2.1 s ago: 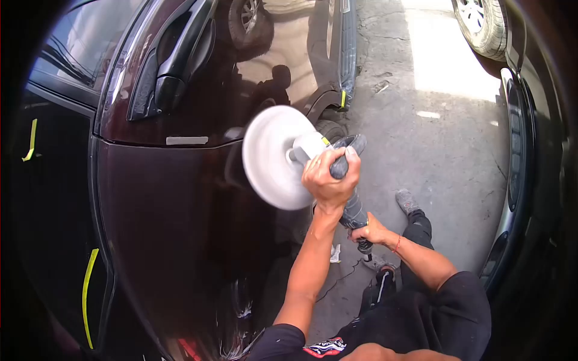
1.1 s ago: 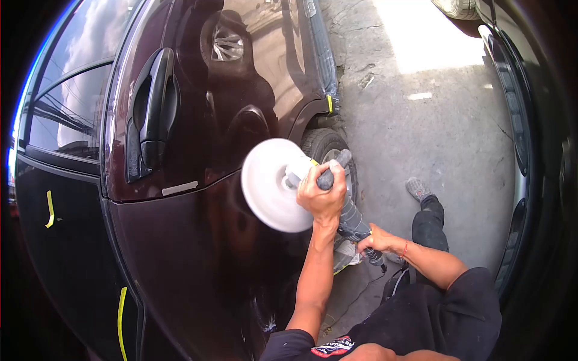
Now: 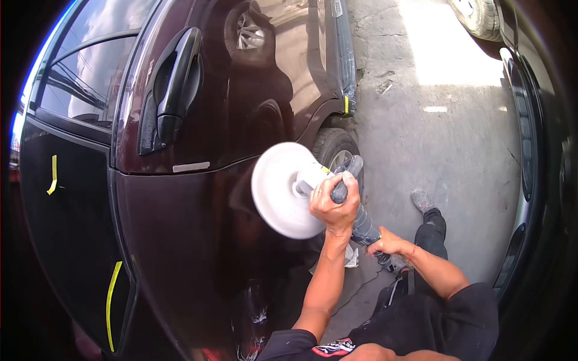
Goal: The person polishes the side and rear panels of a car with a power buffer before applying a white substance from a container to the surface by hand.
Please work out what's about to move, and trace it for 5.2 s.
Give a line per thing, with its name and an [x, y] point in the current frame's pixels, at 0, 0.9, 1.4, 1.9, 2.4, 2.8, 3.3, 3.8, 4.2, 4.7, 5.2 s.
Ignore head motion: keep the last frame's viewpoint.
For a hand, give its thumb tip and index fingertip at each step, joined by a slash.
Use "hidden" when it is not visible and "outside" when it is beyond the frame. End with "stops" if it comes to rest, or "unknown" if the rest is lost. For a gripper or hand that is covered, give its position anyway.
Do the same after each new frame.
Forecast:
power buffer with white pad: [314, 185] [297, 232] [302, 190] [294, 232] [286, 231] [299, 202] [304, 182] [301, 87] [302, 177] [324, 84] [330, 105]
left hand: [346, 175]/[342, 177] [316, 243]/[311, 243] [328, 195]/[324, 196] [310, 247]/[303, 247] [298, 252]/[291, 252] [314, 216]/[307, 216] [313, 196]/[305, 195] [318, 59]/[311, 58] [329, 141]/[316, 130] [344, 61]/[340, 60] [356, 67]/[353, 67]
right hand: [367, 255]/[371, 252] [351, 285]/[353, 276] [351, 262]/[353, 256] [352, 283]/[351, 273] [347, 269]/[343, 258] [351, 265]/[352, 258] [357, 239]/[356, 231] [341, 146]/[339, 144] [366, 209]/[355, 201] [362, 161]/[360, 158] [378, 184]/[375, 181]

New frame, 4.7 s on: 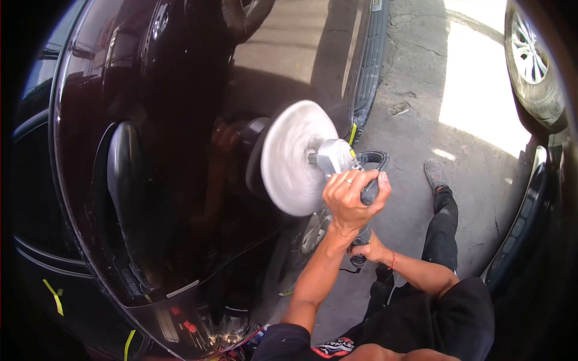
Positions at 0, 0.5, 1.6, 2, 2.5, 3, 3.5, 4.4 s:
power buffer with white pad: [338, 162] [336, 175] [328, 188] [308, 243] [358, 174] [325, 205] [353, 163] [345, 190]
left hand: [379, 176]/[374, 177] [390, 173]/[386, 174] [380, 190]/[377, 190] [353, 253]/[349, 255] [392, 172]/[388, 173] [367, 217]/[363, 217] [393, 163]/[388, 164] [389, 182]/[385, 183]
right hand: [350, 253]/[349, 247] [358, 262]/[357, 251] [357, 268]/[351, 257] [354, 297]/[354, 289] [368, 253]/[365, 244] [356, 273]/[355, 264] [366, 254]/[365, 249] [371, 272]/[371, 268]

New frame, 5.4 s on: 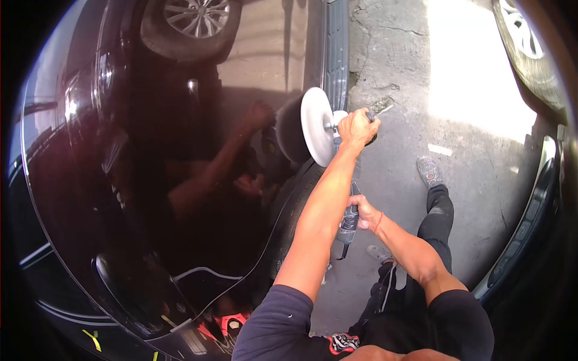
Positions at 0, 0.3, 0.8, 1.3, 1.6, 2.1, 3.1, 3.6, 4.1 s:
power buffer with white pad: [340, 135] [320, 159] [265, 293] [236, 214] [237, 145] [261, 314] [265, 308] [269, 347] [255, 325]
left hand: [375, 120]/[365, 118] [360, 153]/[352, 151] [272, 341]/[264, 343] [240, 294]/[240, 296] [258, 192]/[257, 198] [269, 350]/[265, 349] [264, 359]/[257, 360] outside outside
right hand: [345, 203]/[339, 205] [345, 244]/[336, 243] [332, 311]/[327, 301] [335, 268]/[327, 258] [324, 232]/[317, 215] [309, 323]/[306, 314] [321, 320]/[317, 314] [302, 341]/[298, 335] [296, 329]/[293, 327]

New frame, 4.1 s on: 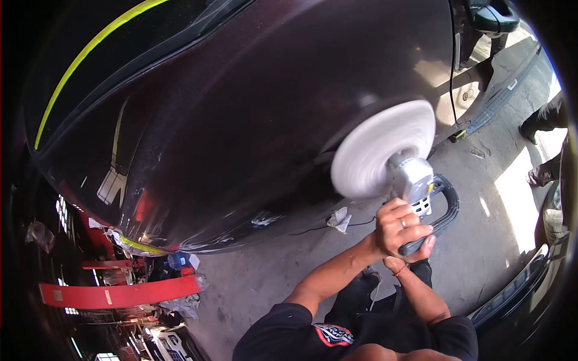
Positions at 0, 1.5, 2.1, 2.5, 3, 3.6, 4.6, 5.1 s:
power buffer with white pad: [409, 179] [321, 245] [425, 173] [378, 213] [404, 201] [376, 217] [339, 233] [270, 261]
left hand: [425, 238]/[424, 231] [344, 283]/[342, 276] [457, 219]/[459, 210] [413, 250]/[415, 243] [440, 234]/[444, 228] [399, 256]/[402, 250] [329, 281]/[329, 275] [264, 300]/[261, 295]
right hand: [392, 237]/[390, 233] [344, 278]/[343, 266] [398, 236]/[398, 226] [365, 263]/[365, 253] [388, 262]/[390, 252] [360, 269]/[363, 257] [325, 281]/[330, 272] [306, 297]/[309, 284]

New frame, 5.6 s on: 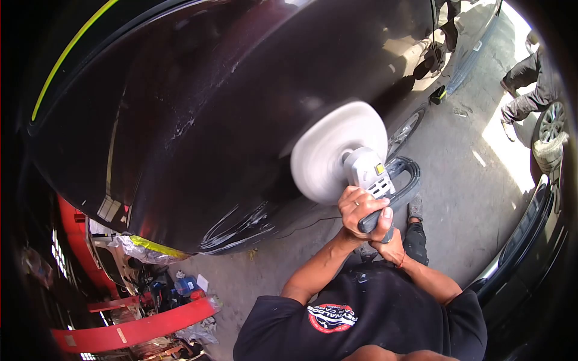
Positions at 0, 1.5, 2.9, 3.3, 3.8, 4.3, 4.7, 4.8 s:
power buffer with white pad: [368, 173] [345, 206] [365, 184] [302, 233] [413, 139] [307, 229] [413, 136] [426, 118]
left hand: [384, 211]/[382, 204] [360, 234]/[360, 225] [382, 216]/[380, 210] [327, 257]/[321, 253] [434, 159]/[432, 157] [336, 255]/[330, 250] [450, 156]/[446, 152] [465, 136]/[462, 133]
right hand: [370, 243]/[372, 237] [377, 256]/[377, 242] [376, 257]/[377, 246] [362, 270]/[358, 255] [390, 227]/[394, 225] [359, 269]/[357, 256] [401, 220]/[404, 216] [410, 205]/[413, 203]

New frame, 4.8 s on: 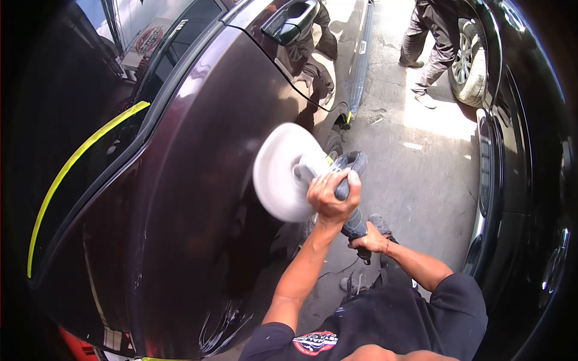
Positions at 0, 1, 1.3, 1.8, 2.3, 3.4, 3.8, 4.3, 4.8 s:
power buffer with white pad: [318, 173] [282, 300] [327, 198] [331, 182] [273, 305] [293, 249] [320, 180] [319, 164] [278, 316]
left hand: [350, 175]/[347, 174] [310, 309]/[306, 307] [357, 203]/[356, 198] [359, 188]/[358, 186] [300, 315]/[295, 311] [332, 268]/[327, 257] [347, 184]/[345, 171] [354, 167]/[352, 166] [287, 349]/[285, 348]
right hand: [350, 246]/[353, 241] [339, 312]/[333, 303] [354, 258]/[354, 252] [348, 253]/[345, 245] [332, 316]/[325, 307] [333, 302]/[333, 294] [344, 256]/[347, 255] [339, 248]/[337, 243] [316, 336]/[309, 327]

